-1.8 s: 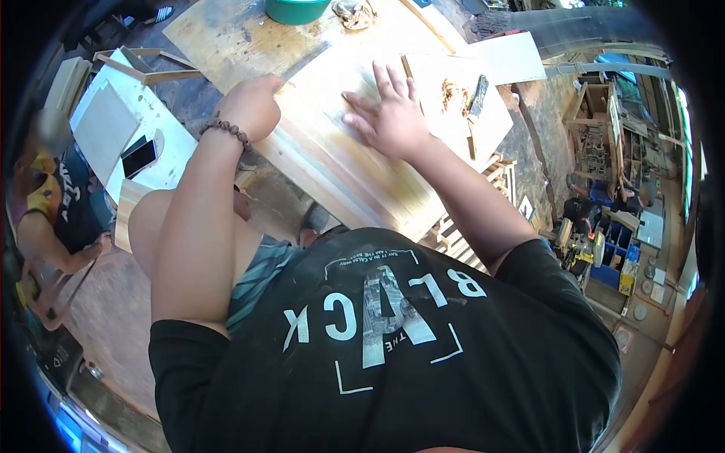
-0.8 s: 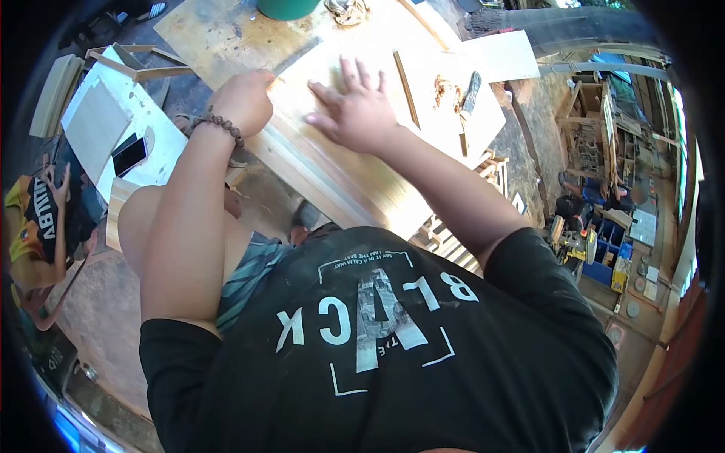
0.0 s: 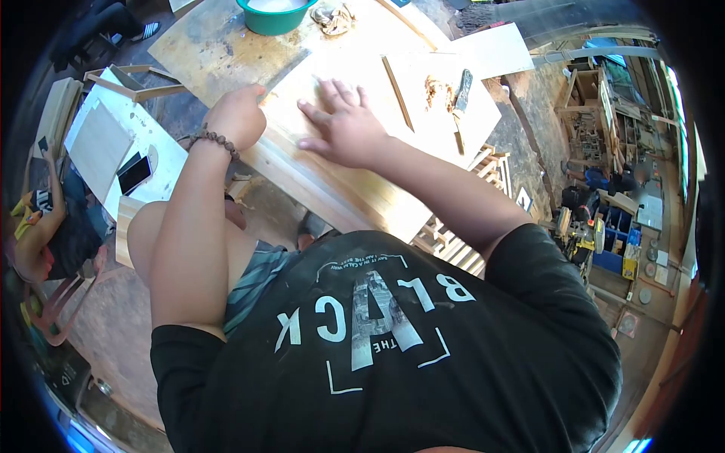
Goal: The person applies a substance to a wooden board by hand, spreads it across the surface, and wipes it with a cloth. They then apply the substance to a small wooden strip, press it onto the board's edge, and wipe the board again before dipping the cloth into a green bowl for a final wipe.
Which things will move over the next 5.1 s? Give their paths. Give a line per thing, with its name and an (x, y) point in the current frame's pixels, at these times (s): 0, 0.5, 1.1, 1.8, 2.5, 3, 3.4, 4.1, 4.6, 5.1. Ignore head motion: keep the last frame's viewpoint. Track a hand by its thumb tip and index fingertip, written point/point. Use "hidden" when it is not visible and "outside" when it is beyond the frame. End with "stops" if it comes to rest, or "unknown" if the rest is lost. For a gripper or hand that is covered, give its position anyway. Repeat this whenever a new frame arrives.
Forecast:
light laminated wooden board: (336, 147) (336, 147) (339, 146) (342, 149) (351, 150) (352, 146) (339, 153) (347, 145) stops
right hand: (299, 145)/(302, 104) (312, 132)/(321, 95) (282, 132)/(309, 91) (301, 144)/(303, 109) (427, 114)/(442, 101) (469, 96)/(436, 99) (324, 129)/(328, 102) (309, 140)/(314, 100) (316, 137)/(319, 109) (329, 156)/(325, 132)

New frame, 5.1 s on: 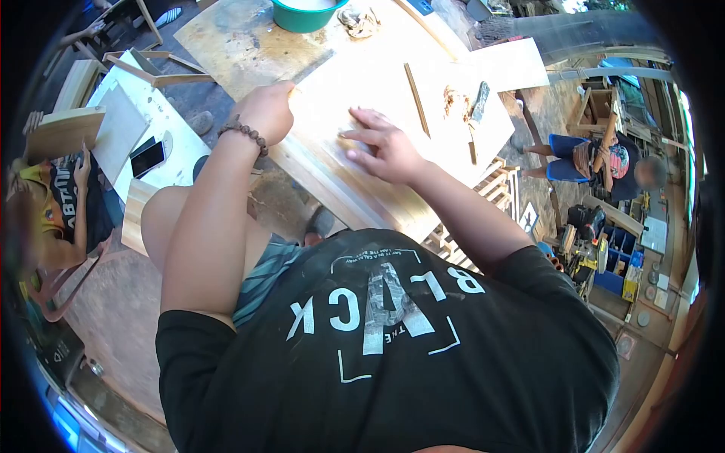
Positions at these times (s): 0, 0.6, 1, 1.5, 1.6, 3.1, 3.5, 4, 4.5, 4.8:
left hand: (276, 105)/(290, 90) (282, 102)/(286, 93) (280, 104)/(281, 100) (280, 105)/(282, 103) (279, 103)/(281, 101) (279, 106)/(277, 110) (283, 104)/(279, 107) (288, 106)/(283, 104) stops
right hand: (349, 155)/(346, 132) (357, 167)/(370, 128) (354, 170)/(370, 131) (346, 169)/(361, 130) (358, 182)/(365, 143) (352, 187)/(375, 135) (367, 195)/(374, 148) (467, 124)/(470, 106) (459, 113)/(456, 103) (460, 122)/(456, 111)

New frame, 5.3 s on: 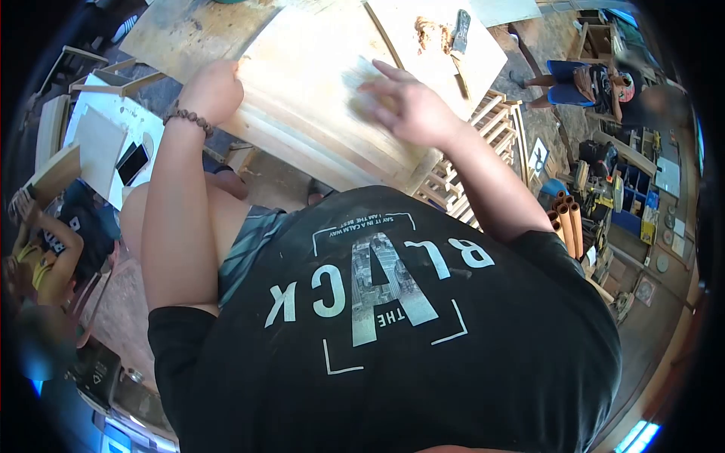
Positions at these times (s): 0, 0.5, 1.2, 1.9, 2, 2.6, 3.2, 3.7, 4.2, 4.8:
light laminated wooden board: (328, 100) (331, 99) (332, 96) (331, 98) (330, 98) (330, 100) (329, 96) (331, 90) (341, 101) (356, 111)
left hand: (229, 77)/(233, 74) (227, 82)/(232, 76) (227, 80)/(233, 75) (230, 77)/(234, 76) (229, 77)/(234, 75) (227, 81)/(231, 78) (232, 85)/(233, 85) (230, 80)/(229, 81) (238, 97)/(224, 103) unknown
right hand: (375, 108)/(365, 89) (330, 133)/(339, 83) (331, 115)/(334, 72) (377, 124)/(380, 102) (372, 126)/(373, 99) (309, 149)/(305, 108) (280, 138)/(284, 105) (304, 149)/(293, 123) (322, 153)/(316, 125) (327, 144)/(321, 114)

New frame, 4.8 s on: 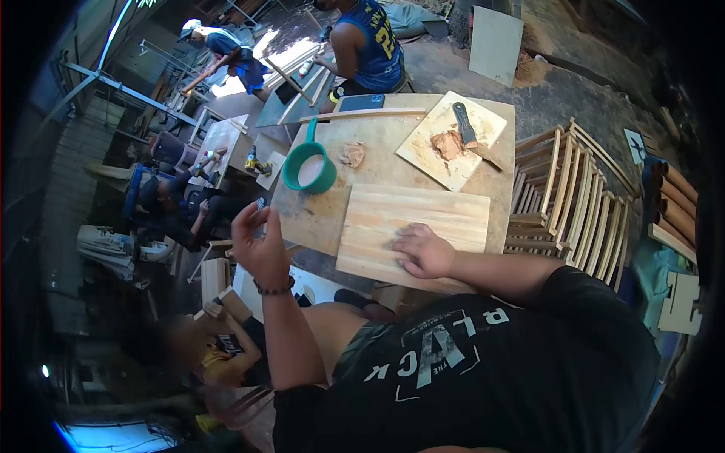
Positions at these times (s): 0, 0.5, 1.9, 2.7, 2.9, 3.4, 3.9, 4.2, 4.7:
light laminated wooden board: (412, 236) (398, 239) (404, 229) (415, 237) (415, 236) (415, 236) (410, 236) (405, 232) (413, 232)
left hand: (272, 210)/(256, 203) (329, 240)/(332, 246) (335, 251)/(338, 251) (342, 252)/(345, 247) (338, 254)/(339, 255) (339, 255)/(338, 258) (337, 256)/(335, 256) (334, 250)/(331, 250) (329, 250)/(327, 249)
right hand: (404, 263)/(392, 246) (399, 252)/(391, 238) (378, 269)/(370, 247) (462, 194)/(465, 178) (466, 167)/(466, 149) (447, 153)/(450, 140) (444, 149)/(459, 136) (444, 148)/(451, 146) (435, 155)/(428, 156)

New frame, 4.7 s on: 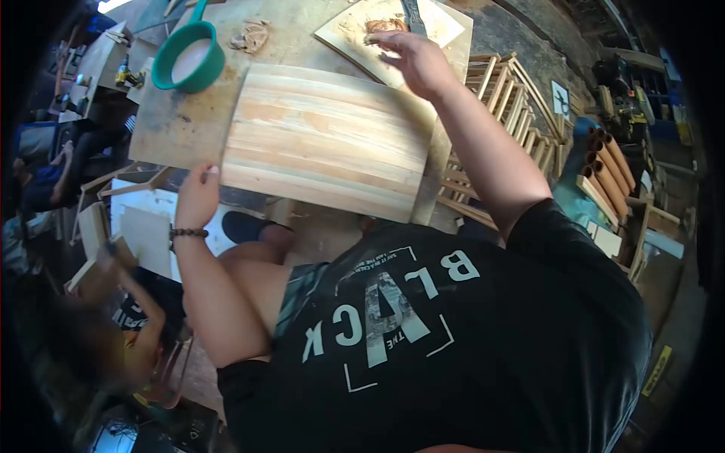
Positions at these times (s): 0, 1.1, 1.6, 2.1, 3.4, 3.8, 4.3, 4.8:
left hand: (213, 169)/(210, 167) (204, 176)/(206, 160) (205, 182)/(204, 170) (208, 217)/(205, 221) (201, 133)/(203, 126) (214, 130)/(219, 126) stops
right hand: (385, 37)/(372, 38) (294, 160)/(278, 163) (278, 182)/(269, 165) (278, 182)/(265, 157) (279, 155)/(276, 140) (280, 159)/(276, 147) (274, 180)/(272, 166) (342, 190)/(352, 167)

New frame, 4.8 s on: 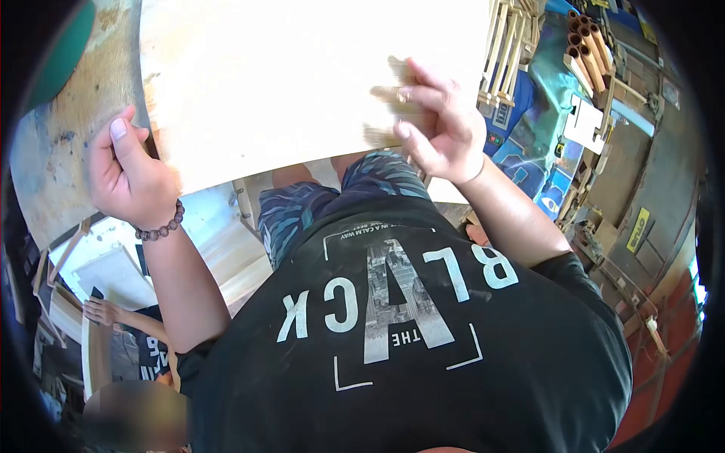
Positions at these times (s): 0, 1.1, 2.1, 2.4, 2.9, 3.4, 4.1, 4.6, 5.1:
light laminated wooden board: (289, 70) (289, 70) (289, 70) (289, 70) (289, 70) (289, 70) (269, 59) (274, 66) (276, 65)
left hand: (116, 124)/(128, 111) (118, 128)/(126, 123) (135, 111)/(141, 121) (89, 232)/(90, 222) (205, 373)/(202, 377) (181, 289)/(162, 293) (380, 30)/(377, 52) (381, 31)/(382, 52) (384, 31)/(388, 51)
right hand: (398, 127)/(406, 90) (391, 77)/(407, 29) (421, 77)/(444, 33) (431, 74)/(448, 27) (460, 77)/(466, 37) (506, 42)/(504, 14) (491, 41)/(491, 4) (497, 45)/(489, 8) (510, 62)/(501, 32)

